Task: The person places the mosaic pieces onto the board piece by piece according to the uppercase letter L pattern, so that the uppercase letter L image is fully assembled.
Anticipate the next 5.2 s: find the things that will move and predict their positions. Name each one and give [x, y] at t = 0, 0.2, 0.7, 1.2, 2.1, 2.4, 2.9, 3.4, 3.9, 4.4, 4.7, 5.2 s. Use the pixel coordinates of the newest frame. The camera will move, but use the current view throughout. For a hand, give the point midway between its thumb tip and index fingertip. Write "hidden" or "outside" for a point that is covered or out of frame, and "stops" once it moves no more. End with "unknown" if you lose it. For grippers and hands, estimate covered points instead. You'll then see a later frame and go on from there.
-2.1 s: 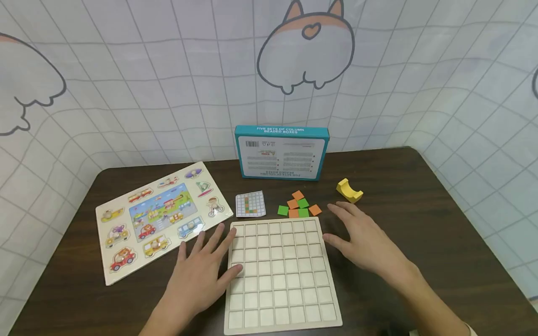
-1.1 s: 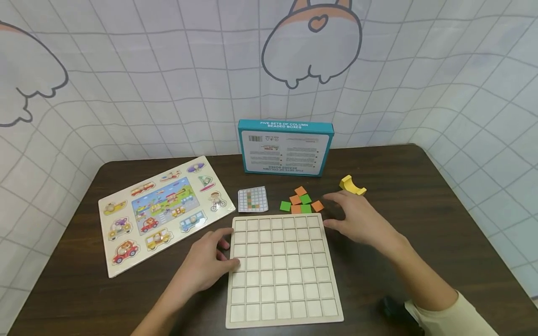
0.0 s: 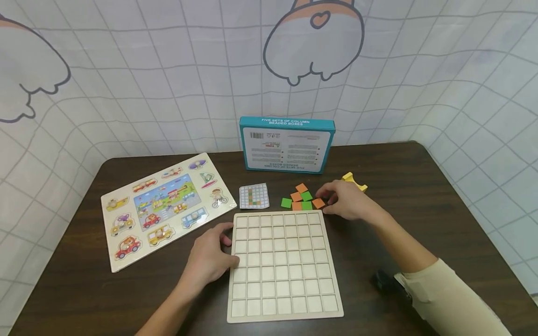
orange square mosaic tile: [319, 203] [319, 203] [319, 204] [318, 203] [320, 200] [318, 202] [308, 205] [297, 210] [289, 213] [279, 221] [274, 224] [269, 230]
right hand: [318, 203] [317, 203] [317, 203] [318, 202] [319, 200] [318, 202] [307, 207] [297, 211] [289, 214] [280, 220] [276, 225] [271, 229]

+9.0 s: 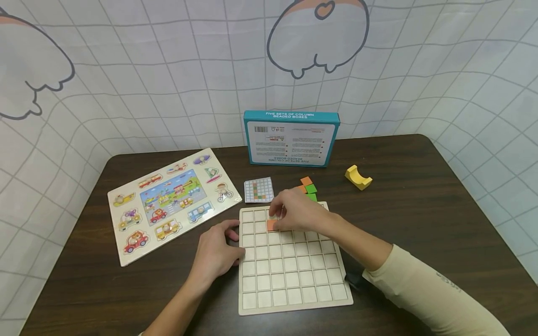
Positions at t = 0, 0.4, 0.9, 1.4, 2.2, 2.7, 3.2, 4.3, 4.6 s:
right hand: [272, 221] [275, 216] [283, 210] [292, 205] [308, 192] [311, 189] stops

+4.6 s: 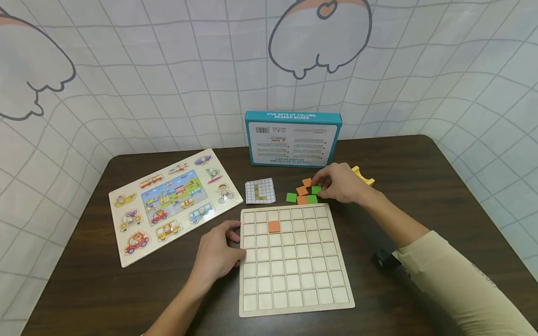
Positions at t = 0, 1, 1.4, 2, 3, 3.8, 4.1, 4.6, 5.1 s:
green square mosaic tile: [316, 189] [318, 189] [316, 192] [312, 197] [304, 205] [294, 217] [291, 222] [284, 230] [279, 235]
right hand: [314, 189] [315, 190] [314, 191] [310, 197] [302, 206] [292, 217] [288, 221] [282, 228] [277, 235]

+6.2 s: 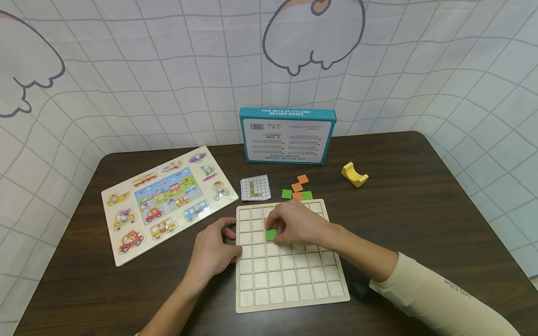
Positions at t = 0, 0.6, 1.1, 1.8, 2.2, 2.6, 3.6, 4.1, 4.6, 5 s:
right hand: [271, 233] [271, 232] [273, 230] [278, 217] [288, 202] [294, 192] [301, 180] stops

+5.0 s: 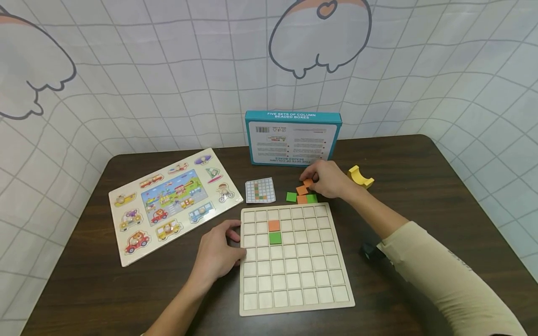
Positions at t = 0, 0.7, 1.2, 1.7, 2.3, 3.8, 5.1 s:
orange square mosaic tile: [308, 183] [309, 182] [311, 182] [312, 182] [312, 185] [304, 195] [293, 212]
right hand: [304, 183] [304, 182] [306, 182] [307, 182] [307, 184] [300, 194] [291, 211]

